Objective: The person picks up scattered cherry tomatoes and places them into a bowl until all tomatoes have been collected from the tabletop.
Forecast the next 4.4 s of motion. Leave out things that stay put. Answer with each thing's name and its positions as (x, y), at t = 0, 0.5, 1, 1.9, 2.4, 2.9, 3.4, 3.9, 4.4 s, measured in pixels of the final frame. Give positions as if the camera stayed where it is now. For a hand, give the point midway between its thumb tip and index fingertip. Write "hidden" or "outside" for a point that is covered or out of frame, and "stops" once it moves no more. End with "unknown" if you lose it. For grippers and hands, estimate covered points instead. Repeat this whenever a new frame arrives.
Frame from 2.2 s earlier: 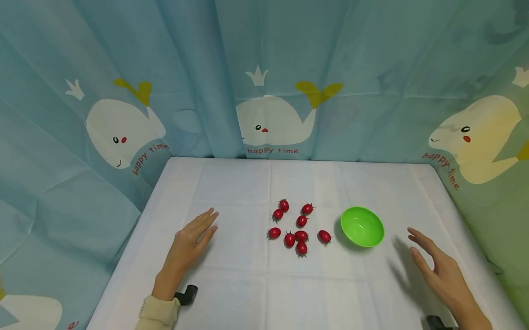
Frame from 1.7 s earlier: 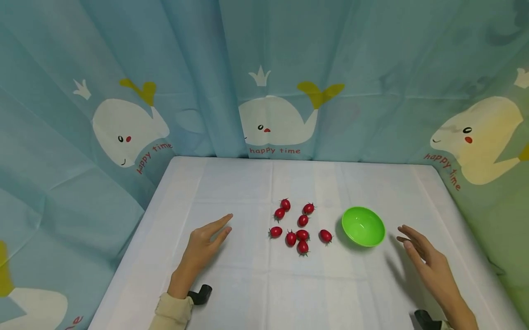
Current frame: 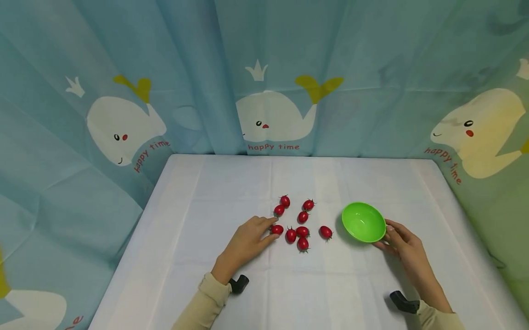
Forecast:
red cherry tomato: (277, 229) (278, 230) (284, 220) (328, 215) (348, 224) (359, 232) (366, 237) stops
left hand: (278, 230) (279, 231) (286, 222) (329, 217) (350, 227) (361, 234) (367, 240) (363, 239) (361, 236)

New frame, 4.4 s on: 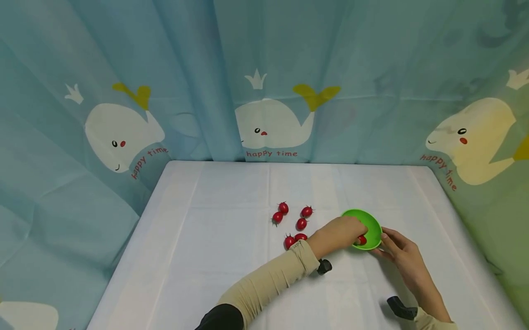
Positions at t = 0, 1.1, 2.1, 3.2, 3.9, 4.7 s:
red cherry tomato: (277, 217) (277, 217) (277, 217) (277, 218) (282, 213) (307, 209)
left hand: (359, 242) (345, 230) (288, 214) (281, 219) (284, 215) (309, 211)

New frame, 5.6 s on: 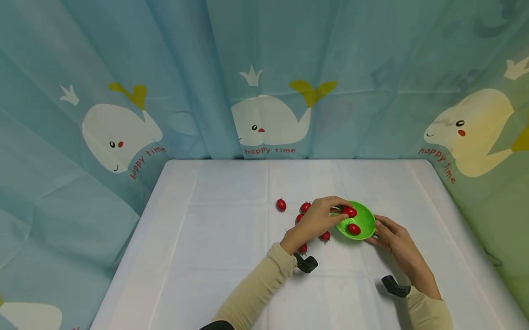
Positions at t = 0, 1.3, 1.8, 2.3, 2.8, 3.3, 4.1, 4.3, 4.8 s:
red cherry tomato: (350, 212) (356, 220) stops
left hand: (351, 213) (354, 223) (355, 218) (353, 214) (333, 221) (307, 216) (283, 200) stops

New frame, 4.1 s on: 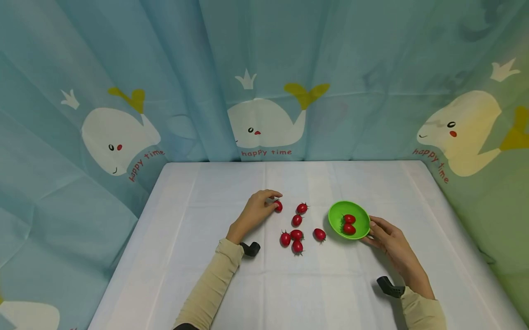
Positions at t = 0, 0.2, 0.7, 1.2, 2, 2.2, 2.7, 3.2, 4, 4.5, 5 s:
red cherry tomato: (278, 206) (278, 206) (277, 204) (282, 201) (300, 206) (305, 207) (319, 211) (334, 218) (346, 223) hidden hidden
left hand: (280, 201) (280, 202) (279, 205) (284, 204) (302, 208) (307, 209) (320, 214) (336, 220) (349, 226) (356, 232) (353, 234)

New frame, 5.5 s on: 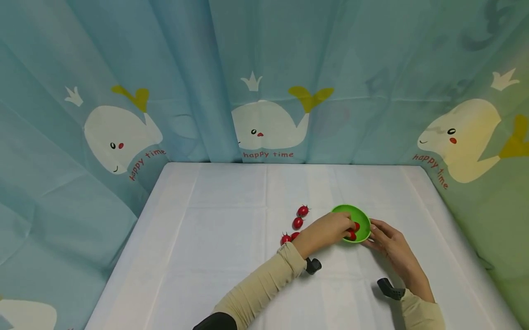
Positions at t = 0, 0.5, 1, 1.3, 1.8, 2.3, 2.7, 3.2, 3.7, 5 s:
red cherry tomato: (298, 223) (298, 223) (298, 223) (298, 223) (298, 223) (299, 223) (301, 224) (303, 226) (304, 226) (313, 221)
left hand: (354, 236) (350, 231) (334, 230) (315, 223) (300, 217) (301, 224) (302, 226) (301, 227) (304, 227) (314, 223)

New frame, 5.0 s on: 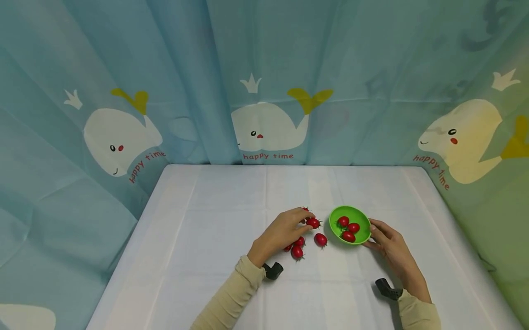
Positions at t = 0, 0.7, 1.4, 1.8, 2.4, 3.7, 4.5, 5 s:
red cherry tomato: (313, 223) (328, 223) (336, 225) (342, 226) (344, 228) (346, 230) (343, 227) (342, 224)
left hand: (314, 225) (329, 225) (338, 226) (344, 228) stops

